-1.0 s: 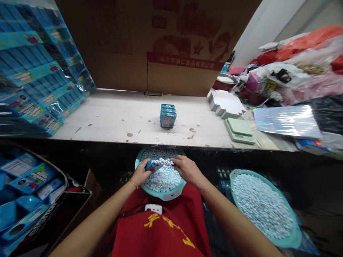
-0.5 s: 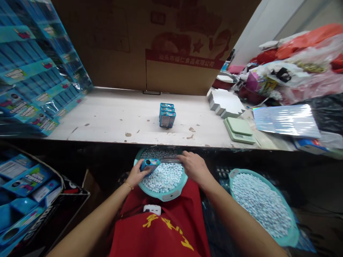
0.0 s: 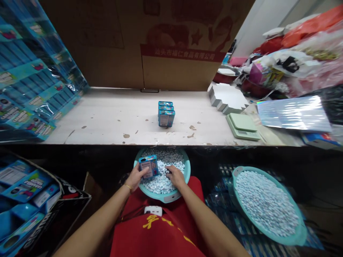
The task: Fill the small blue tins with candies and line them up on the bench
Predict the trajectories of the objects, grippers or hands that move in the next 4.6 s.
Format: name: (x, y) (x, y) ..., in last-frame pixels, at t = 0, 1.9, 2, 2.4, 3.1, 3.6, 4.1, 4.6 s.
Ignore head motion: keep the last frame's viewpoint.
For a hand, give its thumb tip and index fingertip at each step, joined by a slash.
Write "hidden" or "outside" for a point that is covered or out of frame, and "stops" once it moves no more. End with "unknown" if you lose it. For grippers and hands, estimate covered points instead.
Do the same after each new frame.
small blue tin: (149, 166) (144, 172) (144, 171) (146, 167) (149, 165) (150, 165) (147, 166) (148, 167)
narrow metal scoop: (166, 170) hidden hidden (169, 164) (179, 166) (168, 169) (166, 164) (164, 164)
left hand: (149, 168)/(147, 162) (138, 173)/(137, 166) unknown

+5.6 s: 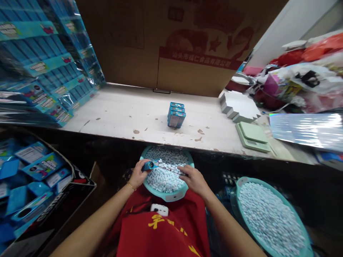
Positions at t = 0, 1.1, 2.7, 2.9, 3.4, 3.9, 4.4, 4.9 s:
small blue tin: (150, 166) (151, 167) (175, 124) stops
small blue tin: hidden hidden outside (56, 191) (148, 172) (158, 170) (153, 162) (156, 162)
narrow metal scoop: (173, 169) (178, 174) hidden hidden (186, 174) (172, 170) (173, 161) (170, 162)
left hand: (149, 170)/(150, 162) (144, 171)/(148, 162) (15, 200)/outside unknown
right hand: (181, 176)/(176, 168) (186, 181)/(181, 173) unknown

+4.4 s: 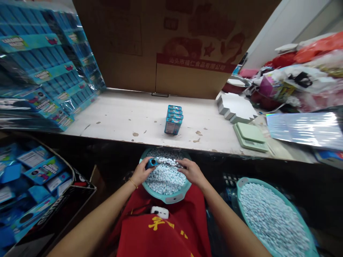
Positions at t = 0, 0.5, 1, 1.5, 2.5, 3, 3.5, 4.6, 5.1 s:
narrow metal scoop: (171, 163) (168, 163) (170, 172) (173, 165) (175, 173) (172, 168) (167, 165) (171, 169) (167, 165)
left hand: (154, 167)/(154, 158) (156, 168)/(156, 159) (155, 164)/(154, 160) (151, 167)/(150, 159) (154, 164)/(152, 160) (148, 167)/(146, 160) (156, 169)/(156, 160) (150, 167)/(148, 159) (154, 170)/(155, 161)
right hand: (179, 169)/(175, 162) (180, 166)/(175, 165) (172, 175)/(169, 169) (180, 171)/(175, 164) (180, 177)/(177, 173) (178, 173)/(175, 166) (175, 169)/(172, 166) stops

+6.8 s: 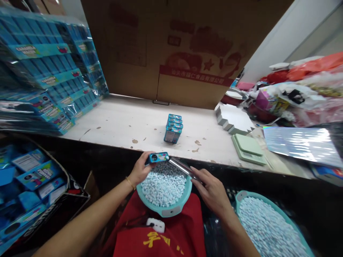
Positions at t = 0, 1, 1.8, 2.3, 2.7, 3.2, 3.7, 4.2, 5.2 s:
small blue tin: (159, 158) (172, 140) stops
small blue tin: hidden (24, 225) (54, 190) (156, 182) (149, 179) (153, 173) (154, 177) (151, 178) (154, 175)
narrow metal scoop: (183, 168) hidden hidden (172, 183) (171, 180) (177, 174) (168, 178) (178, 185) (166, 175)
left hand: (155, 162)/(156, 153) (28, 222)/(26, 211) (41, 190)/(44, 181) (155, 172)/(153, 172) (148, 175)/(148, 170) (153, 175)/(152, 167) (158, 181)/(158, 172) (151, 172)/(149, 169) (156, 179)/(155, 170)

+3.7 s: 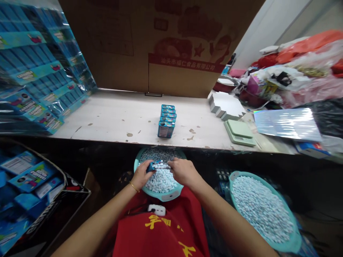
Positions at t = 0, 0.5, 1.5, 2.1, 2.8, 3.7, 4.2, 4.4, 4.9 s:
small blue tin: (151, 167) (148, 169) (151, 165) (149, 168) (147, 164) (147, 167) (147, 165) (144, 164) (152, 166)
narrow metal scoop: (164, 166) (175, 172) (162, 163) (171, 172) (167, 164) (177, 170) (167, 168) (169, 166) (161, 164)
left hand: (155, 171)/(154, 162) (148, 163)/(146, 161) (153, 169)/(152, 161) (149, 164)/(148, 161) (148, 168)/(146, 161) (147, 167)/(145, 161) (145, 167)/(143, 160) (144, 168)/(142, 160) (152, 171)/(152, 163)
right hand: (170, 170)/(169, 168) (182, 174)/(178, 172) (169, 167)/(167, 165) (176, 175)/(173, 171) (174, 170)/(171, 164) (185, 174)/(181, 171) (170, 173)/(167, 167) (175, 171)/(173, 165) (168, 167)/(167, 168)

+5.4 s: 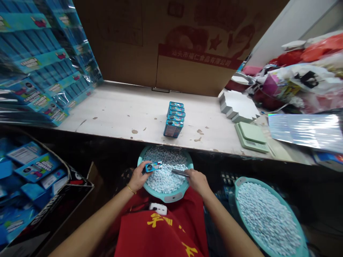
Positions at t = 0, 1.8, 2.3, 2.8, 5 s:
small blue tin: (152, 167) (155, 168) (142, 172) (140, 176) (180, 120)
narrow metal scoop: (180, 172) (164, 169) (167, 172) (170, 176) hidden
left hand: (151, 172)/(152, 163) (154, 171)/(155, 162) (146, 177)/(143, 167) (145, 179)/(145, 169) (163, 141)/(154, 126)
right hand: (187, 178)/(184, 173) (176, 173)/(171, 165) unknown

